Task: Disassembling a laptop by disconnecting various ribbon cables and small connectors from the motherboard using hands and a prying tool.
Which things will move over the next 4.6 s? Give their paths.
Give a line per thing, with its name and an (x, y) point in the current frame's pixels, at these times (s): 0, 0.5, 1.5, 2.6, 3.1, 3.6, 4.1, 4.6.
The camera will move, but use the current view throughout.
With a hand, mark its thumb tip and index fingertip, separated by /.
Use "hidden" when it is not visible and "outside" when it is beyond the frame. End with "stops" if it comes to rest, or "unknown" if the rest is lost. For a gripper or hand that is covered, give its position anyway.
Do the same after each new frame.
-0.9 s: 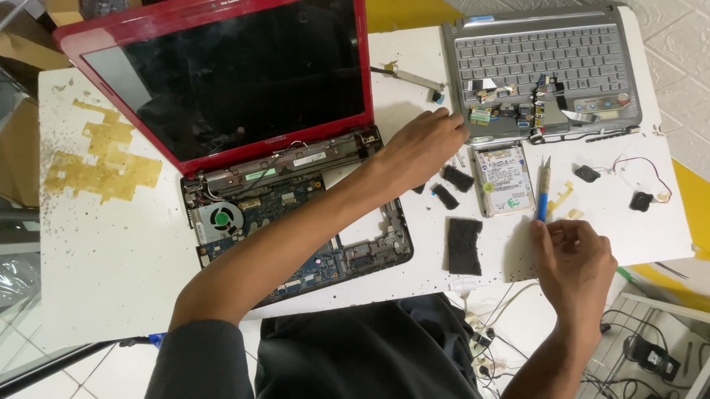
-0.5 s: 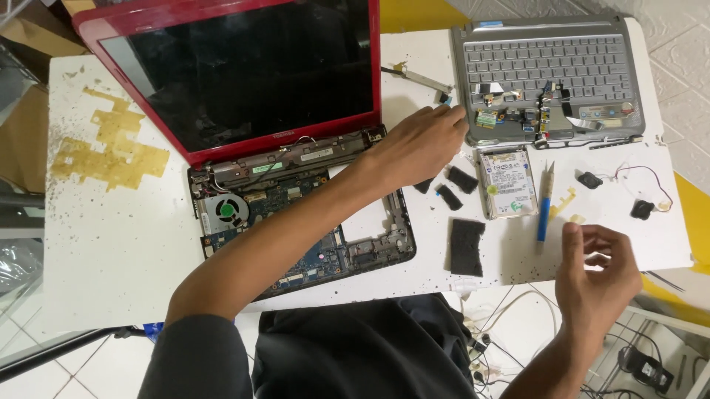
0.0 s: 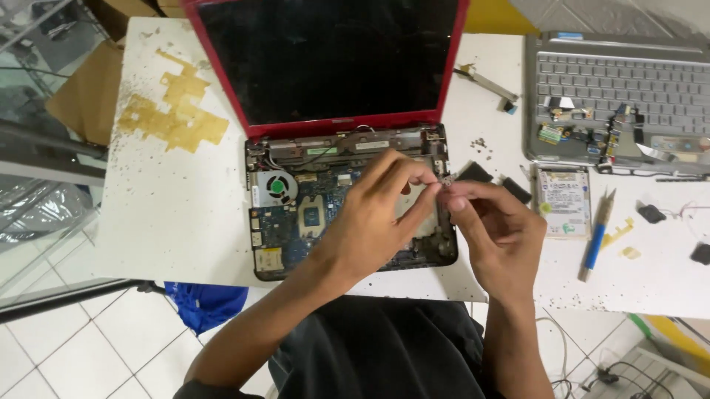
small silver metal bracket: (446, 180) (387, 184) (377, 185) hidden hidden hidden (382, 198) hidden
left hand: (438, 193)/(432, 182) (381, 212)/(382, 176) (378, 197)/(374, 181) (360, 186)/(361, 187) (370, 190)/(370, 186) (388, 193)/(393, 165) (382, 193)/(383, 186) (359, 196)/(372, 196)
right hand: (452, 200)/(452, 189) (387, 193)/(382, 201) (440, 190)/(433, 195) (401, 199)/(402, 201) (400, 200)/(401, 202) (386, 210)/(390, 201) (380, 206)/(379, 205) (388, 208)/(386, 221)

